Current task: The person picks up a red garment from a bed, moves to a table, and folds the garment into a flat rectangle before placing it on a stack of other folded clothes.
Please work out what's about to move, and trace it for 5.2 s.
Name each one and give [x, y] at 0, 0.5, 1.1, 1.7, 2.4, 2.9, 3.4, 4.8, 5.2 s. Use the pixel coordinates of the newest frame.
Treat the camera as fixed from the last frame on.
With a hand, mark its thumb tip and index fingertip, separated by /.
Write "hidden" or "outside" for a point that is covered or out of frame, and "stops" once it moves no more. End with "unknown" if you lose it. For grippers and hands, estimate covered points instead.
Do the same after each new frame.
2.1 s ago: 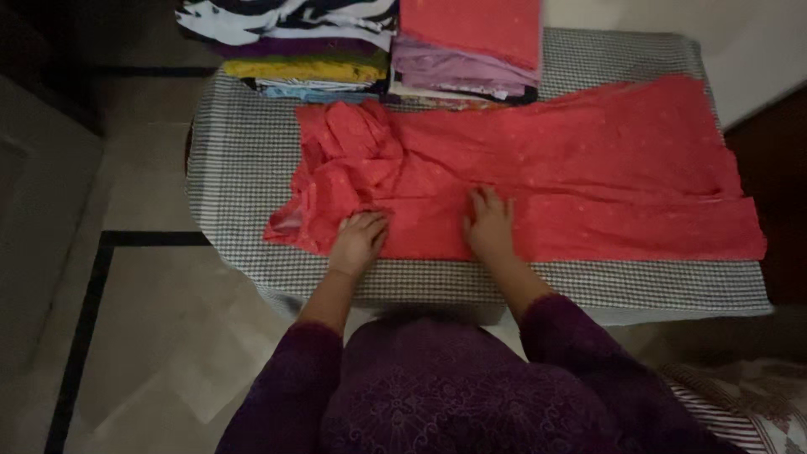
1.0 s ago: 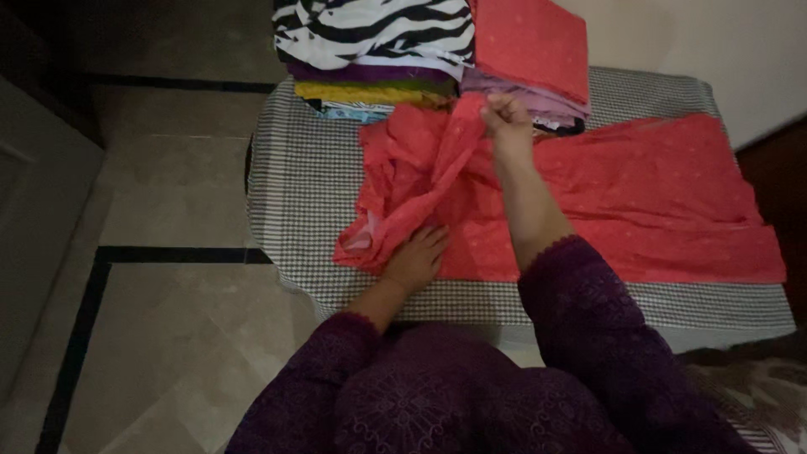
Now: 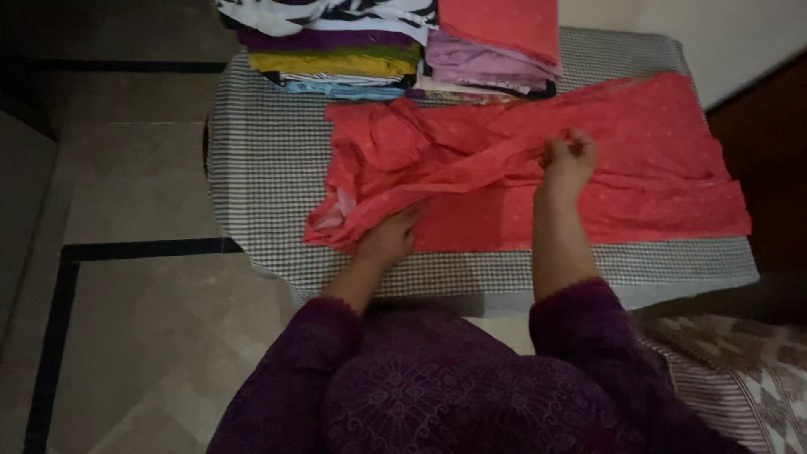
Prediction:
red patterned long-sleeved tunic: [520, 174] [532, 175] [539, 177] [532, 180] [535, 171] [520, 179] stops
left hand: [411, 233]/[419, 212] [408, 232]/[410, 208] [408, 228]/[409, 206] [395, 247]/[396, 241] [332, 206]/[325, 197] [285, 182]/[288, 170] [346, 249]/[341, 224] [325, 252]/[322, 241] [355, 226]/[363, 216]
right hand: [552, 140]/[567, 132] [565, 196]/[592, 192] [593, 158]/[594, 151] [572, 207]/[577, 197] [521, 196]/[525, 180] [399, 233]/[395, 221] [389, 237]/[388, 221] [442, 162]/[441, 162] [409, 217]/[410, 187]

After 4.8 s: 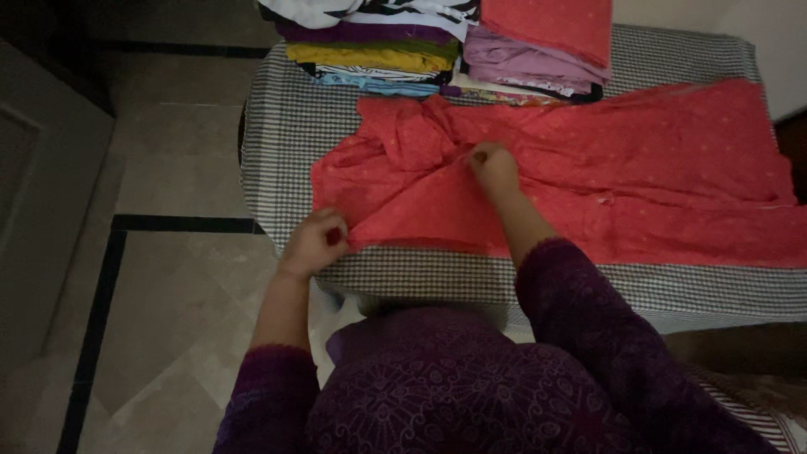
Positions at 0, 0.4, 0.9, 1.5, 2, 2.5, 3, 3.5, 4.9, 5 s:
red patterned long-sleeved tunic: [561, 180] [557, 179] [559, 174] [561, 181] [541, 182] [539, 189] [520, 193] [511, 190] [551, 201] [545, 207]
left hand: [345, 245]/[343, 234] [377, 222]/[385, 211] [454, 225]/[451, 185] [486, 226]/[492, 187] [596, 220]/[589, 182] [622, 158]/[624, 134] [598, 119]/[596, 109] [601, 116]/[604, 112] [665, 191]/[671, 184] [651, 208]/[666, 204]
right hand: [471, 160]/[469, 160] [432, 215]/[435, 184] [494, 220]/[514, 179] [556, 210]/[584, 179] [618, 208]/[636, 176] [703, 154]/[714, 134] [686, 116]/[680, 88] [677, 117]/[668, 98] outside [797, 212]/[792, 202]

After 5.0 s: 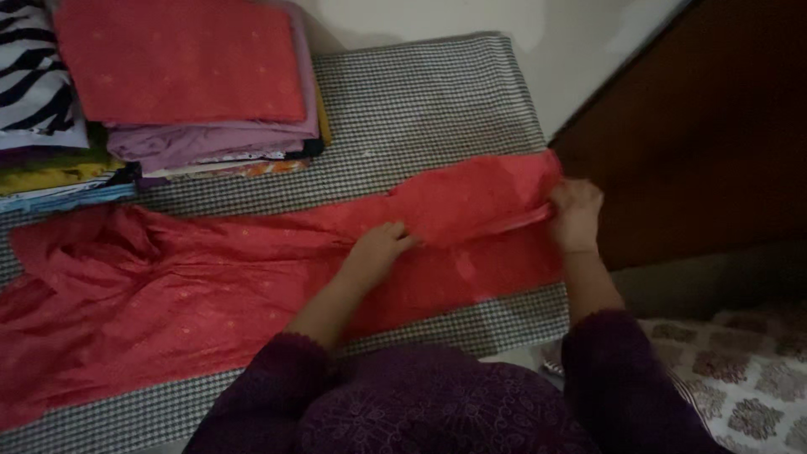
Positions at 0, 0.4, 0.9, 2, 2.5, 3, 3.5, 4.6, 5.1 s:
left hand: [401, 249]/[417, 240] [417, 263]/[421, 255] [434, 256]/[441, 222] [432, 258]/[428, 208] [437, 259]/[418, 200] [437, 258]/[418, 199] [411, 210]/[398, 182] [420, 205]/[420, 198] [425, 208]/[423, 198]
right hand: [558, 206]/[549, 198] [559, 218]/[552, 207] [521, 204]/[523, 175] [556, 187]/[553, 162] [556, 195]/[565, 158] [562, 181]/[575, 158] [550, 159]/[563, 142] [521, 197]/[502, 166] [513, 194]/[501, 180]

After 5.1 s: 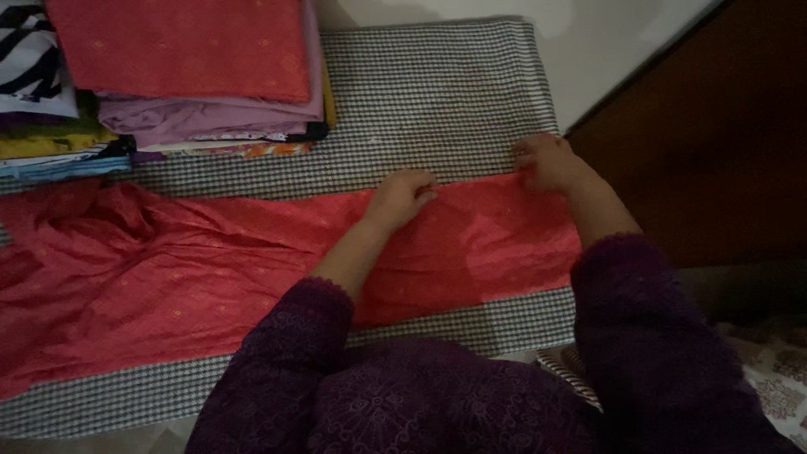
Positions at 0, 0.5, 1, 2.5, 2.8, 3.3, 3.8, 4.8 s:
red patterned long-sleeved tunic: [290, 262] [290, 260] [298, 267] [323, 268] [318, 267] [317, 258] [272, 274] [281, 273]
left hand: [434, 196]/[433, 185] [427, 185]/[427, 184] [437, 232]/[430, 192] [127, 267]/[111, 251] [108, 246]/[77, 242] [72, 242]/[68, 236] [83, 291]/[97, 274] [14, 227]/[23, 219]
right hand: [528, 185]/[517, 170] [562, 185]/[561, 176] [453, 222]/[454, 190] [242, 256]/[241, 226] [176, 251]/[174, 220] [120, 232]/[151, 221] [83, 226]/[116, 223] [118, 284]/[108, 286]

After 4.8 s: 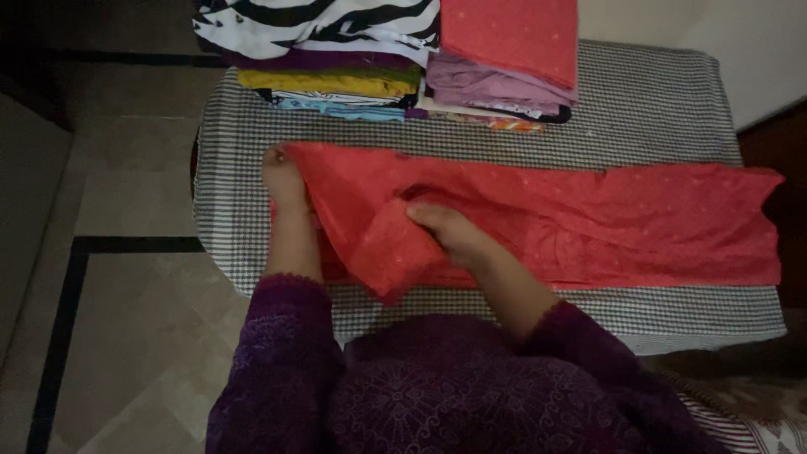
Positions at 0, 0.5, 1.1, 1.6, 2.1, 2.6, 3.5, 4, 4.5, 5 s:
left hand: [294, 147]/[296, 143] [322, 175]/[290, 139] [302, 175]/[299, 142] [299, 177]/[286, 148] [312, 172]/[307, 142] [336, 172]/[335, 170] [342, 154]/[342, 151] [419, 206]/[387, 163] stops
right hand: [420, 205]/[396, 207] [446, 194]/[447, 180] [467, 200]/[466, 192] [487, 204]/[522, 172] [404, 250]/[397, 213] [448, 222]/[441, 204] [533, 212]/[526, 179] [528, 219]/[535, 191] [473, 207]/[497, 175] [515, 202]/[550, 181]

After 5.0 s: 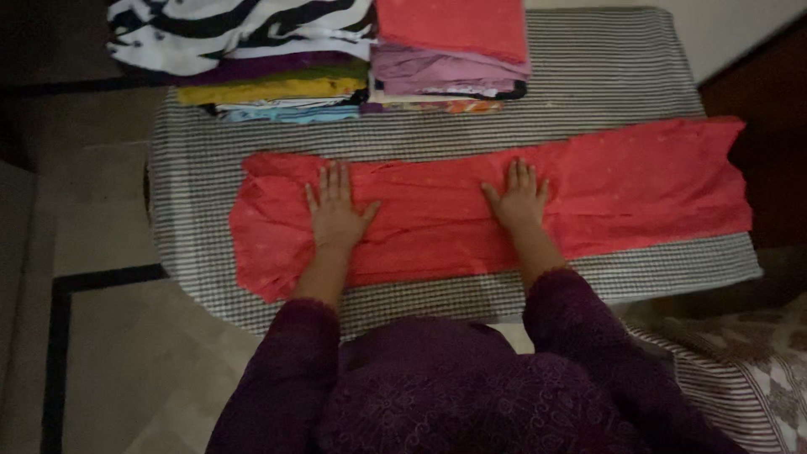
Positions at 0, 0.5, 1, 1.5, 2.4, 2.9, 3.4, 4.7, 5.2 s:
red patterned long-sleeved tunic: [489, 211] [497, 210] [454, 215] [460, 217] [463, 221] [471, 218] [478, 219] [443, 218] [477, 216]
left hand: [379, 204]/[340, 164] [475, 200]/[468, 165] [554, 205]/[538, 168] [552, 209]/[535, 172] [552, 215]/[537, 179] [618, 217]/[610, 175] [662, 216]/[657, 173] [629, 224]/[631, 193] [594, 201]/[585, 172]
right hand: [482, 185]/[515, 159] [548, 199]/[565, 178] [654, 203]/[674, 189] [710, 184]/[743, 191] [688, 169]/[689, 152] [713, 167]/[705, 148] [730, 165]/[713, 156] [706, 190]/[713, 172] [675, 167]/[678, 143]

